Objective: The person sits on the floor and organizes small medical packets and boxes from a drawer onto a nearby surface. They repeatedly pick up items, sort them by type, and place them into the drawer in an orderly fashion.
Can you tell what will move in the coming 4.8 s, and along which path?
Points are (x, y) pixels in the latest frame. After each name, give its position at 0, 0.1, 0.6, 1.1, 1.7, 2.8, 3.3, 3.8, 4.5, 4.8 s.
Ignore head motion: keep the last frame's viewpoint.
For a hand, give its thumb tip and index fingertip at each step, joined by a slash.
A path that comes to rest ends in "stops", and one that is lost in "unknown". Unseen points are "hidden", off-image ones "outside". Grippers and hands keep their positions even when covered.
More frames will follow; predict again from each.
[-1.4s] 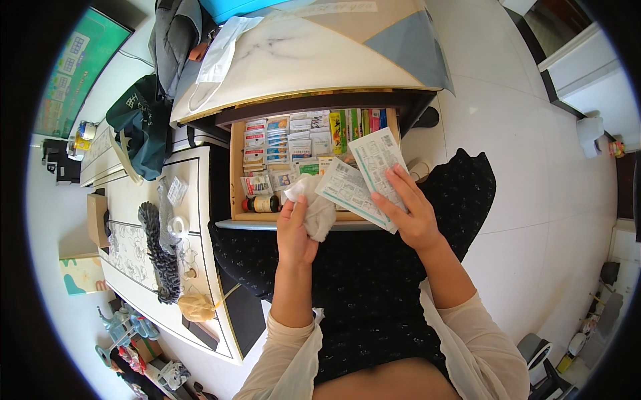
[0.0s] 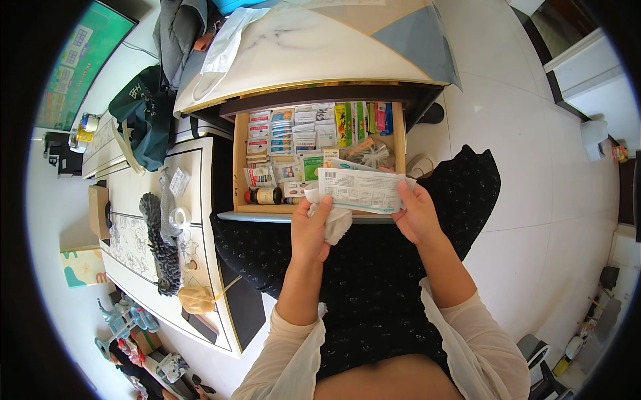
crumpled white wipe: (334, 220) (333, 220) (351, 175) (321, 168) (336, 223) (336, 224) (340, 232) (314, 244) stops
left hand: (326, 196)/(328, 188) (326, 196)/(327, 189) (355, 204)/(363, 183) (322, 192)/(329, 165) (298, 191)/(338, 191) (312, 192)/(336, 192) (328, 202)/(341, 205) (293, 228)/(309, 223) stops
right hand: (401, 180)/(382, 172) (396, 182)/(380, 177) (388, 182)/(374, 173) (393, 182)/(376, 175) (381, 210)/(369, 199) (391, 185)/(382, 181) (383, 189)/(382, 177) (392, 185)/(391, 173) (391, 180)/(395, 171) (383, 184)/(388, 176)

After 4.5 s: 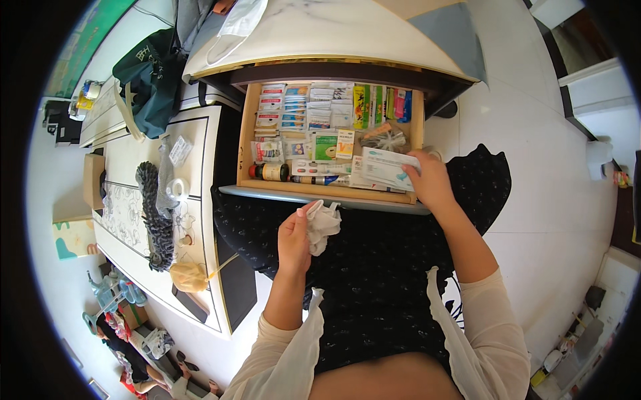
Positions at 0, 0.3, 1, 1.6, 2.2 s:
white and teal flat medical packets: (387, 170) (380, 175) (376, 175) stops
crumpled white wipe: (322, 226) (320, 228) (321, 228) (322, 229) (229, 193)
right hand: (405, 168)/(409, 160) (396, 172)/(401, 164) (398, 183)/(400, 164) (402, 184)/(402, 172) (379, 210)/(373, 195)

